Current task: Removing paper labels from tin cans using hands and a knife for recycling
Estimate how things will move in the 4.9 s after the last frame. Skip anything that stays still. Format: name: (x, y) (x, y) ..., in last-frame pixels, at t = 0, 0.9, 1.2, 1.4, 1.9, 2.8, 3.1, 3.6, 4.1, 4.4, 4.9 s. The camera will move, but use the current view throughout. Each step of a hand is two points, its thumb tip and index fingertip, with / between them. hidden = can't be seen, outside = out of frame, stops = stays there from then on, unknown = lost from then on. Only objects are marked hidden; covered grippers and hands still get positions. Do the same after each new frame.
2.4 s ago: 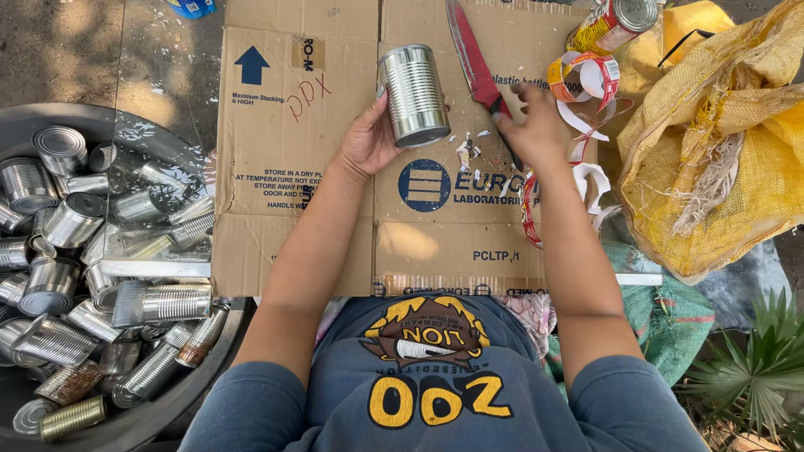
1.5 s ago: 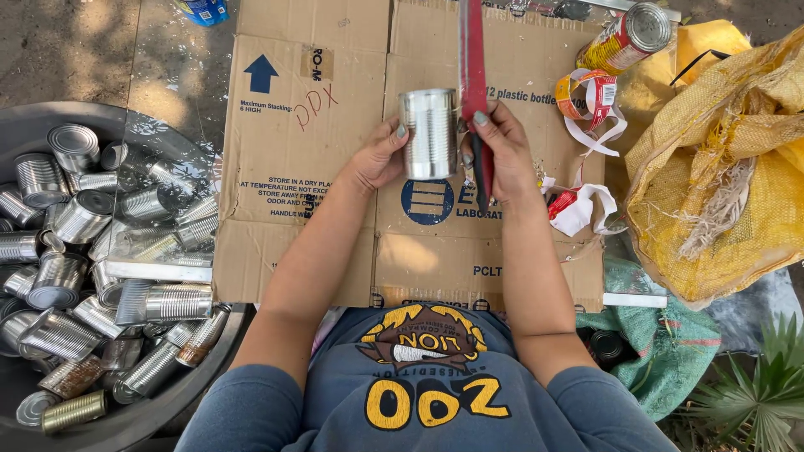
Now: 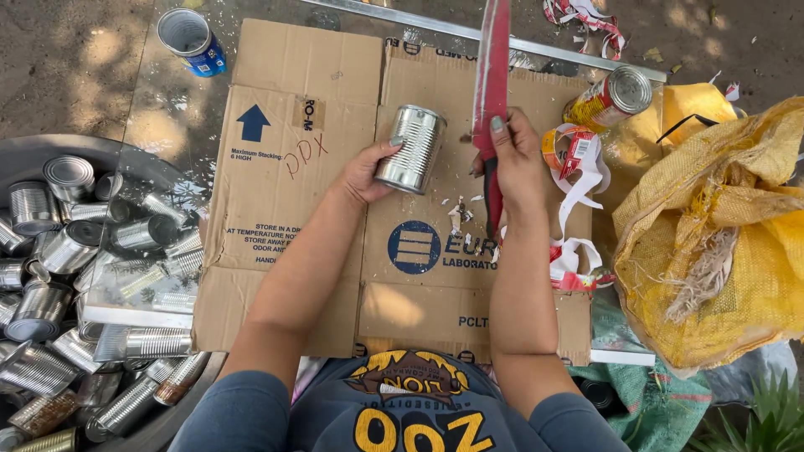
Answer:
bare silver ribbed tin can: (411, 149) (415, 158) (416, 158) (417, 156) (418, 160) (423, 161) (422, 162) (426, 160) (425, 164) stops
large red kitchen knife: (490, 119) (444, 102) (445, 105) (450, 100) (451, 106) (449, 111) (449, 111) (454, 107) (455, 109) (450, 114) (450, 115)
left hand: (397, 146)/(409, 139) (404, 128)/(419, 135) (406, 125)/(421, 139) (408, 126)/(422, 139) (411, 128)/(423, 132) (418, 132)/(427, 129) (417, 131)/(427, 131) (424, 132)/(432, 128) (423, 134)/(431, 136) stops
right hand: (496, 117)/(486, 119) (464, 116)/(442, 95) (466, 119)/(442, 97) (469, 119)/(448, 97) (469, 123)/(447, 100) (473, 125)/(446, 106) (473, 124)/(447, 106) (476, 124)/(455, 102) (477, 128)/(456, 105) (474, 131)/(446, 110) (473, 131)/(447, 110)

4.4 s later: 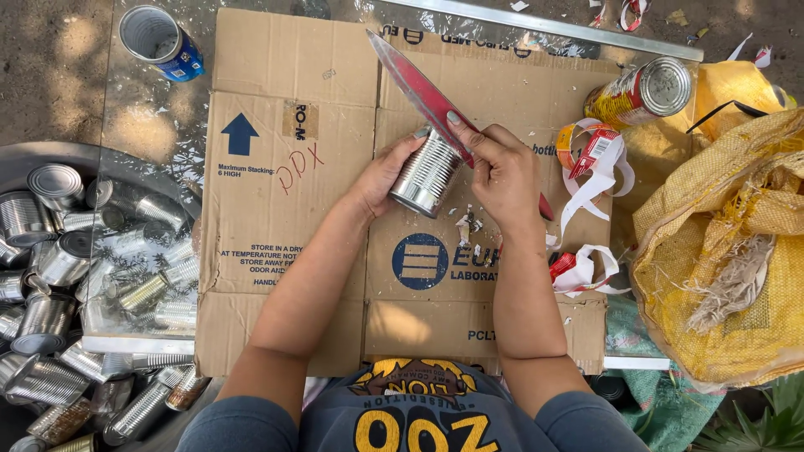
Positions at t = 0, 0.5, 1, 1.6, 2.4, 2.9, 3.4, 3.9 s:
large red kitchen knife: (452, 124) (453, 125) (457, 120) (453, 123) (462, 106) (463, 107) (457, 116) (456, 118)
left hand: (423, 138)/(432, 135) (424, 142)/(430, 136) (431, 140)/(431, 130) (428, 141)/(429, 132) (423, 138)/(433, 133) (415, 132)/(425, 140) (408, 130)/(420, 138) (407, 128)/(419, 137)
right hand: (482, 143)/(447, 122) (481, 142)/(449, 121) (485, 140)/(450, 117) (478, 142)/(443, 122) (488, 129)/(464, 104) (486, 130)/(466, 110) (475, 133)/(459, 114) (475, 132)/(458, 115)

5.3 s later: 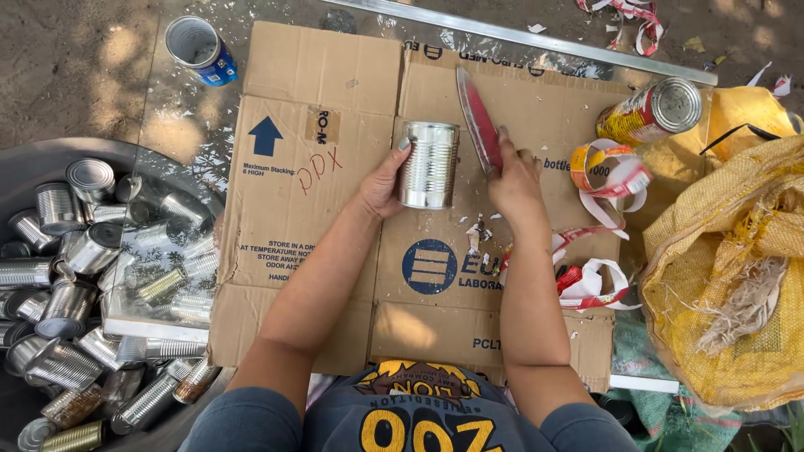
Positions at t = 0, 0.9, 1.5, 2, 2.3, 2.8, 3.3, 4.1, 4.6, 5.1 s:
bare silver ribbed tin can: (428, 164) (432, 176) (422, 177) (424, 188) stops
large red kitchen knife: (489, 148) (492, 150) (489, 151) (473, 140) (472, 140) (466, 147) (491, 136) (458, 147) stops
left hand: (407, 144)/(425, 143) (410, 147)/(436, 153) (410, 137)/(441, 152) (417, 149)/(436, 163) stops
right hand: (496, 171)/(501, 133) (484, 161)/(502, 137) (501, 160)/(506, 150) (476, 155)/(472, 130) (479, 156)/(471, 133) (470, 159)/(462, 137) (500, 154)/(493, 130) (470, 161)/(457, 143) (470, 158)/(451, 142) (472, 159)/(460, 141)

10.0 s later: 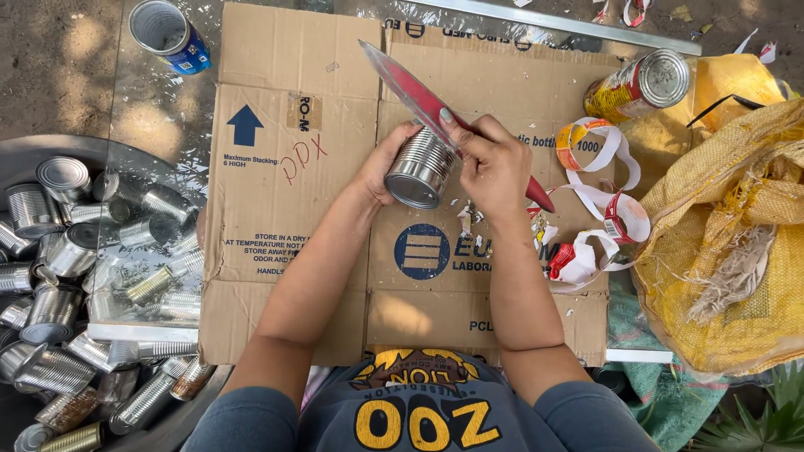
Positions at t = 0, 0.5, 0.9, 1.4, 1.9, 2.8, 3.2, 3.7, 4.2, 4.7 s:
bare silver ribbed tin can: (421, 166) (422, 162) (414, 144) (417, 137) (408, 144) (411, 154) (411, 159) (417, 150) stops
large red kitchen knife: (450, 124) (450, 116) (485, 123) (494, 138) (489, 135) (457, 123) (447, 127) (437, 143) (460, 119) (478, 117)
left hand: (417, 123)/(430, 140) (417, 116)/(432, 132) (391, 116)/(420, 119) (400, 135)/(406, 104) (372, 122)/(402, 117) (394, 115)/(417, 125) (397, 118)/(419, 129) (401, 118)/(420, 131) stops
right hand: (466, 135)/(438, 122) (460, 134)/(452, 115) (501, 130)/(493, 95) (405, 158)/(450, 93) (471, 126)/(469, 109) (458, 133)/(460, 124) (455, 138)/(455, 125) (446, 153)/(444, 138) (461, 130)/(463, 115) (485, 132)/(483, 114)

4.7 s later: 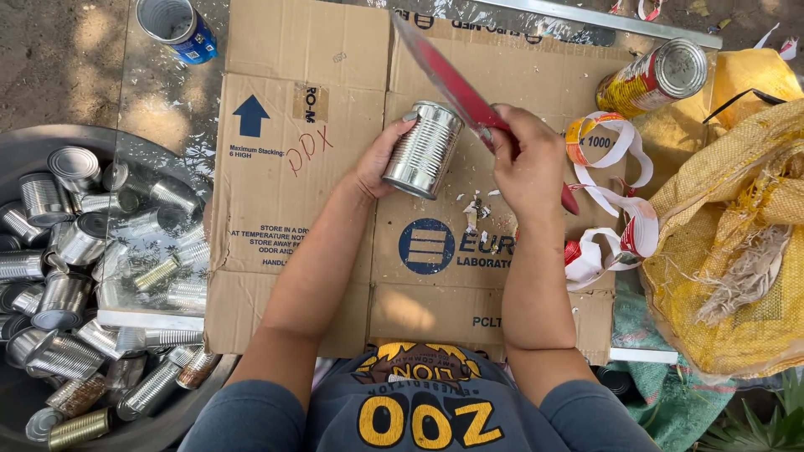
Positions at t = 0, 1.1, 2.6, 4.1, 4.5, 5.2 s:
large red kitchen knife: (484, 116) (441, 113) (446, 115) (445, 117) (458, 112) (458, 116)
right hand: (491, 131)/(489, 113) (407, 181)/(425, 119) (413, 176)/(432, 122) (418, 174)/(429, 124) (423, 177)/(446, 117) (414, 189)/(438, 119)

